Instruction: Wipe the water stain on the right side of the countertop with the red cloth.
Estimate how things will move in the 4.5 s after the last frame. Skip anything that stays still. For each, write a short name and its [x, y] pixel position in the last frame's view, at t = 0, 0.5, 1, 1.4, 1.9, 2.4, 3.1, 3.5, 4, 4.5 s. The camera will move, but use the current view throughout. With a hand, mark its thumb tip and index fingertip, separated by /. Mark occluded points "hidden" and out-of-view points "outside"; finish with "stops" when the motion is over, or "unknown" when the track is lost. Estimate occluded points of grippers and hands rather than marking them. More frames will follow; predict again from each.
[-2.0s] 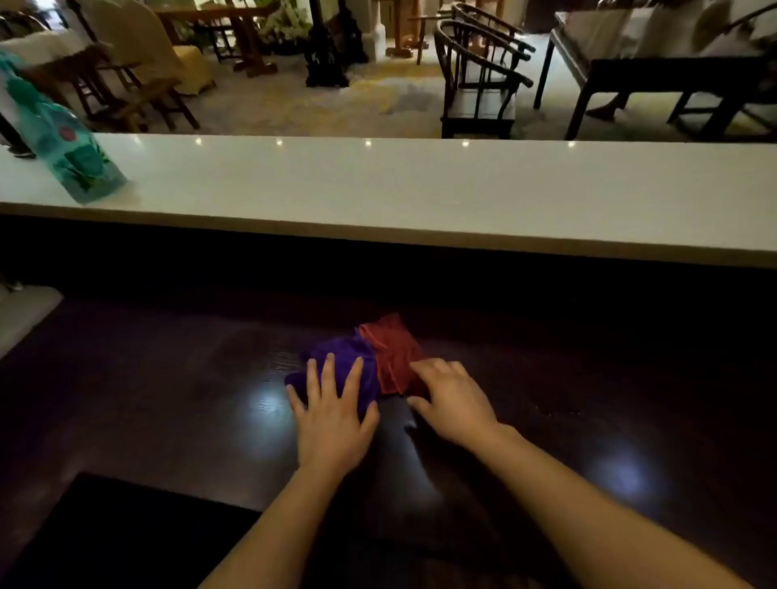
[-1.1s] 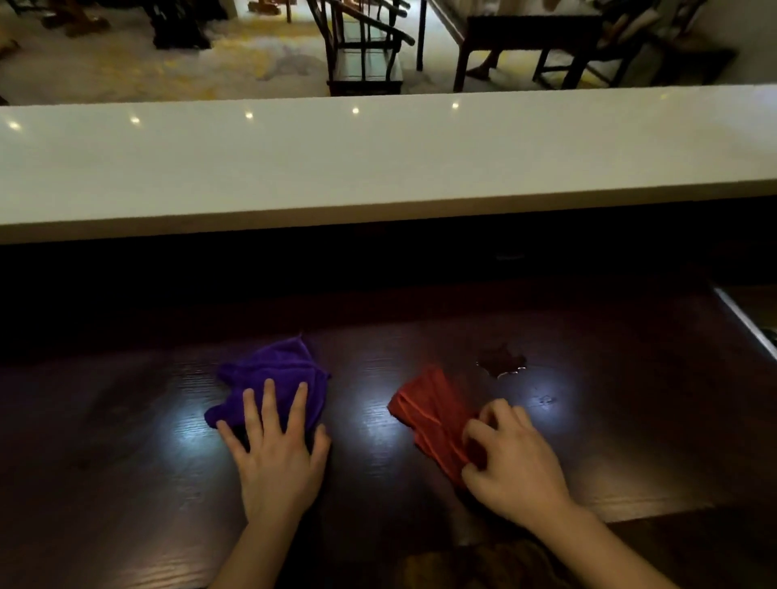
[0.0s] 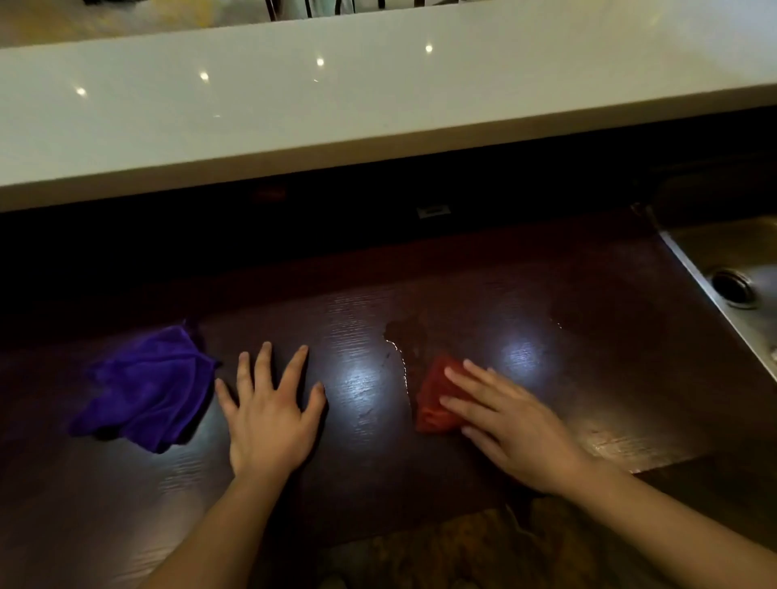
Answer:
red cloth: [447, 395] [433, 361] [440, 378] [470, 357] [498, 356] [472, 392] [495, 338] [462, 328] [438, 307] [464, 375]
right hand: [463, 427]/[444, 399] [454, 390]/[437, 365] [459, 408]/[441, 379] [474, 344]/[461, 337] [459, 387]/[461, 340] [448, 436]/[430, 391] [472, 343]/[466, 312] [439, 342]/[427, 312] [405, 307]/[399, 282] [429, 398]/[418, 362]

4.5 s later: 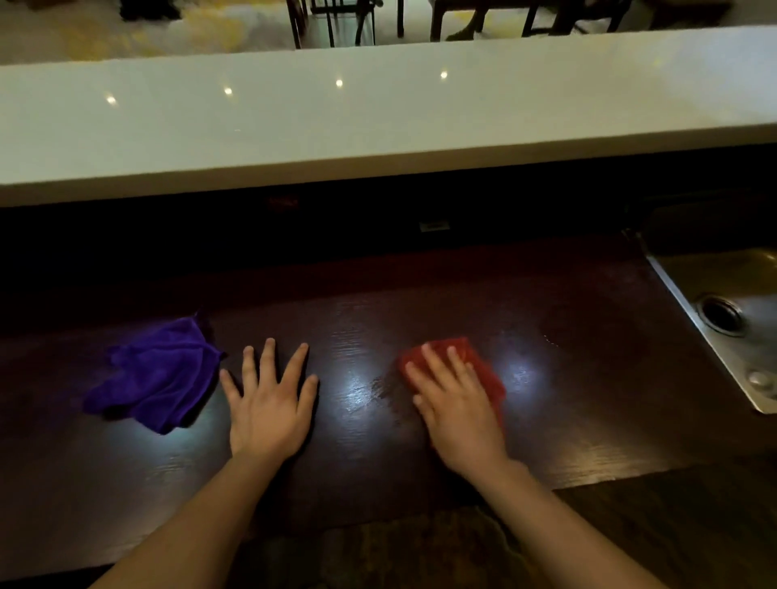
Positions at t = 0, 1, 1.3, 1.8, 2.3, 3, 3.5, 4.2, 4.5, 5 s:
red cloth: [452, 376] [549, 383] [577, 354] [572, 325] [564, 310] [505, 347] [522, 357] [509, 335] [599, 338] [556, 331]
left hand: [310, 374]/[299, 344] [433, 368]/[419, 335] [432, 369]/[419, 336] [432, 369]/[418, 336] [432, 368]/[420, 336] [431, 370]/[418, 337] [417, 369]/[415, 339] stops
right hand: [418, 397]/[409, 364] [540, 414]/[514, 381] [547, 364]/[536, 334] [552, 335]/[534, 309] [535, 318]/[528, 292] [495, 377]/[474, 351] [514, 387]/[492, 365] [484, 357]/[466, 332] [582, 350]/[572, 323] [574, 312]/[571, 291]

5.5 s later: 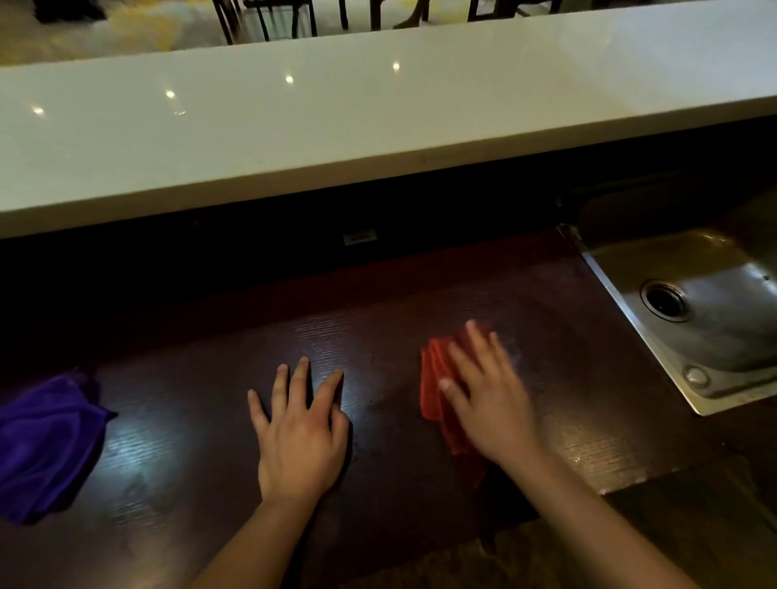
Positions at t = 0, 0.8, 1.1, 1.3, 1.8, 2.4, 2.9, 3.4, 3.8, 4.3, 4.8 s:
red cloth: [453, 389] [451, 352] [507, 382] [494, 359] [362, 378] [268, 488] [300, 465] [409, 417] [361, 440] [282, 460] [218, 460]
left hand: [335, 408]/[335, 374] [325, 410]/[325, 380] [329, 406]/[326, 379] [331, 406]/[326, 381] [290, 425]/[296, 392] [129, 533]/[136, 486] [122, 538]/[133, 487] [126, 536]/[131, 482] [131, 532]/[137, 475] stops
right hand: [443, 384]/[450, 347] [443, 344]/[444, 313] [505, 375]/[502, 342] [487, 346]/[489, 317] [350, 377]/[340, 345] [260, 520]/[241, 483] [295, 482]/[280, 448] [400, 415]/[391, 383] [353, 451]/[339, 418] [277, 485]/[258, 449] [210, 491]/[199, 449]

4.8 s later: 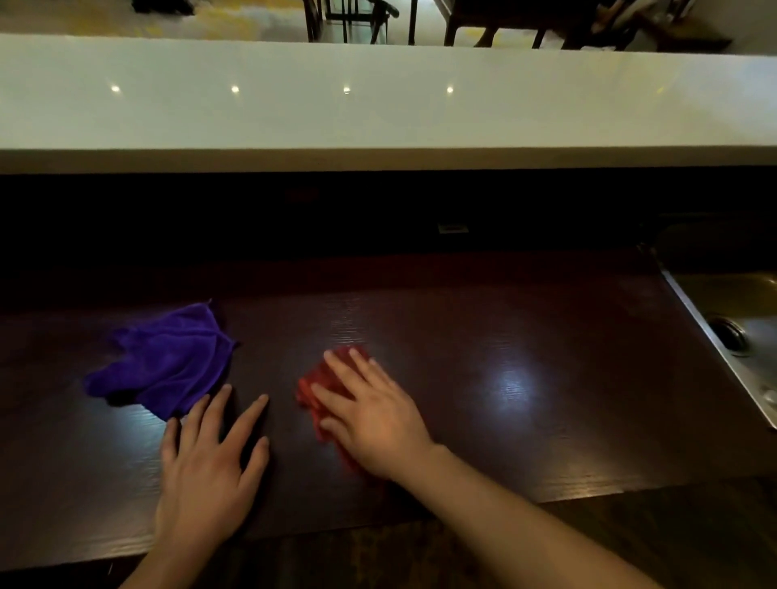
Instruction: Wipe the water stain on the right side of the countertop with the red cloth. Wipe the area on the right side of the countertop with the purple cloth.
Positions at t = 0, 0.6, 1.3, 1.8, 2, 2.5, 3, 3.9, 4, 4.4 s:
red cloth: [335, 396] [455, 365] [290, 306] [289, 314] stops
purple cloth: [166, 359] [166, 359] [166, 359] [211, 396] [299, 425] [404, 357] [457, 375] [583, 399] [532, 395] [572, 394]
left hand: [262, 443]/[259, 401] [266, 441]/[259, 406] [231, 442]/[220, 415] [104, 439]/[109, 419] [178, 428]/[181, 401] [316, 430]/[315, 392] [341, 432]/[335, 394] [412, 400]/[401, 360] stops
right hand: [327, 420]/[317, 384] [447, 364]/[439, 339] [244, 311]/[247, 287] [178, 455]/[165, 402] [283, 481]/[273, 424] [382, 393]/[387, 350] [429, 405]/[436, 362] [547, 403]/[570, 375] [497, 413]/[514, 376] [545, 402]/[564, 365]

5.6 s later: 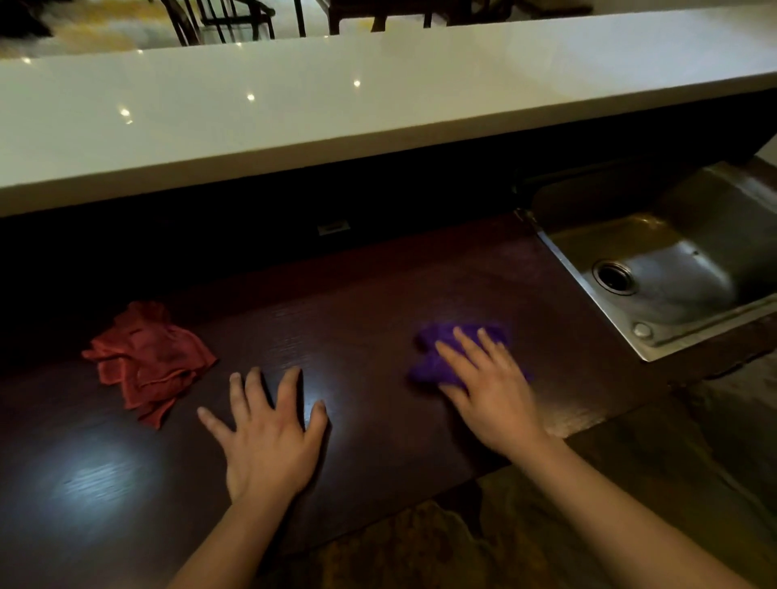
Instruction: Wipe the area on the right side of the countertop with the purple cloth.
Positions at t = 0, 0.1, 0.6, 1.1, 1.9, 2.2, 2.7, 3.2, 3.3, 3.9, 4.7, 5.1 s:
purple cloth: [464, 357] [498, 360] [465, 342] [448, 275] [374, 347] [339, 311] [324, 346] [366, 347] [328, 411] [414, 385] [296, 304] [325, 397]
left hand: [319, 405]/[293, 374] [320, 404]/[294, 374] [320, 405]/[295, 375] [318, 406]/[294, 377] [297, 413]/[284, 376] [234, 454]/[233, 415] [214, 467]/[209, 428] [194, 472]/[196, 444] [205, 467]/[205, 435] [220, 466]/[218, 426] [219, 468]/[218, 426] [102, 529]/[124, 479]
right hand: [445, 383]/[445, 344] [486, 383]/[484, 348] [448, 368]/[444, 332] [422, 296]/[423, 267] [373, 384]/[353, 348] [302, 340]/[306, 304] [287, 381]/[293, 341] [333, 379]/[337, 343] [308, 460]/[295, 411] [393, 429]/[390, 383] [260, 331]/[268, 297] [303, 444]/[296, 399]

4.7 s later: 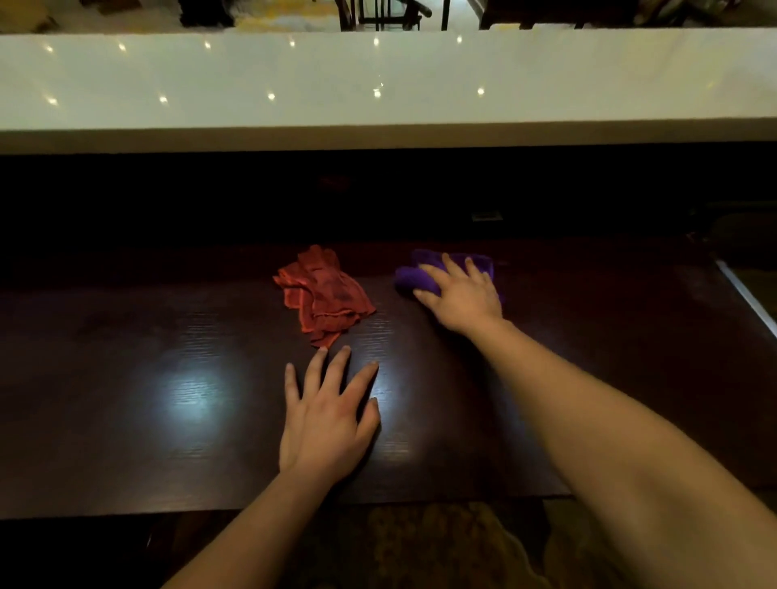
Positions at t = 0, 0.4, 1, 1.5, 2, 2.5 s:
purple cloth: [449, 277] [474, 366] [459, 378] [532, 383] [449, 333] [285, 380]
left hand: [373, 401]/[372, 366] [285, 419]/[295, 386] [257, 422]/[262, 386] [328, 400]/[324, 359] [328, 403]/[325, 360] [201, 398]/[206, 351]
right hand: [415, 294]/[422, 266] [446, 403]/[443, 361] [440, 415]/[437, 371] [509, 421]/[510, 375] [411, 360]/[420, 327] [279, 410]/[282, 368]

